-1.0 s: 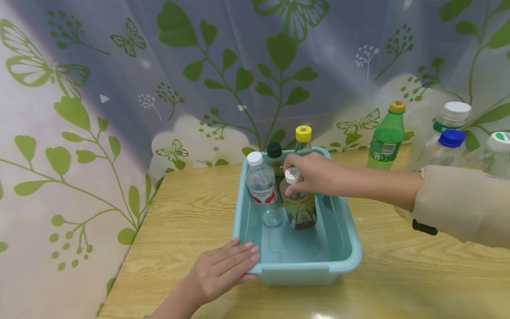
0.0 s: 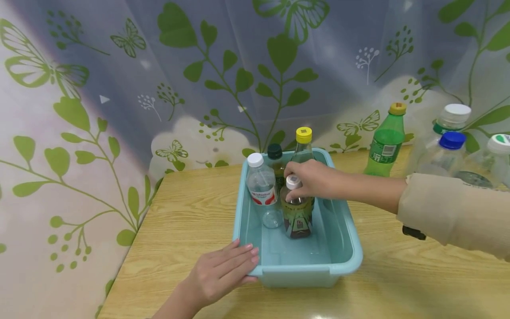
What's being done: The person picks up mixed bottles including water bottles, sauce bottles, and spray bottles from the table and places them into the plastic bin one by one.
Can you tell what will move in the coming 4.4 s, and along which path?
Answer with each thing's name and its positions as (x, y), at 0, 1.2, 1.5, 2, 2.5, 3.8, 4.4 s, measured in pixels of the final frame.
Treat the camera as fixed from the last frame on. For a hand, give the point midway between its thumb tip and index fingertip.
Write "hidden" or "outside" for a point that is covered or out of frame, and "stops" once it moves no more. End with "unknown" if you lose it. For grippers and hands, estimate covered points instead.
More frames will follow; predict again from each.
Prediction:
right hand: (286, 188) (288, 170) (293, 164) (311, 146) (345, 112) (373, 98) unknown

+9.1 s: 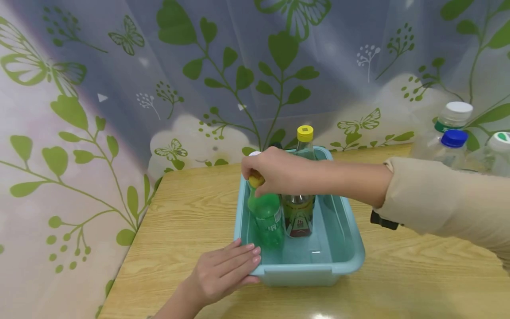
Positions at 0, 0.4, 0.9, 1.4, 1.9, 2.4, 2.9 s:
right hand: (253, 189) (254, 188) (252, 179) (262, 155) (285, 135) (327, 121) (378, 108)

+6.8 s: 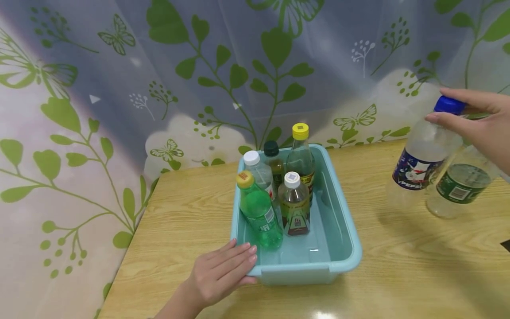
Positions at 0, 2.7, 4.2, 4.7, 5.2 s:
clear Pepsi bottle with blue cap: (422, 158) hidden (263, 242) (263, 242) (262, 238)

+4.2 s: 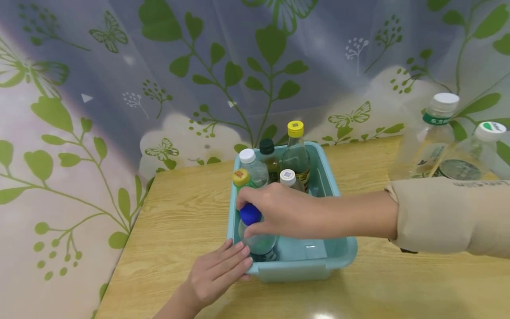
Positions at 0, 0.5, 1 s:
right hand: (245, 220) (242, 217) (260, 197)

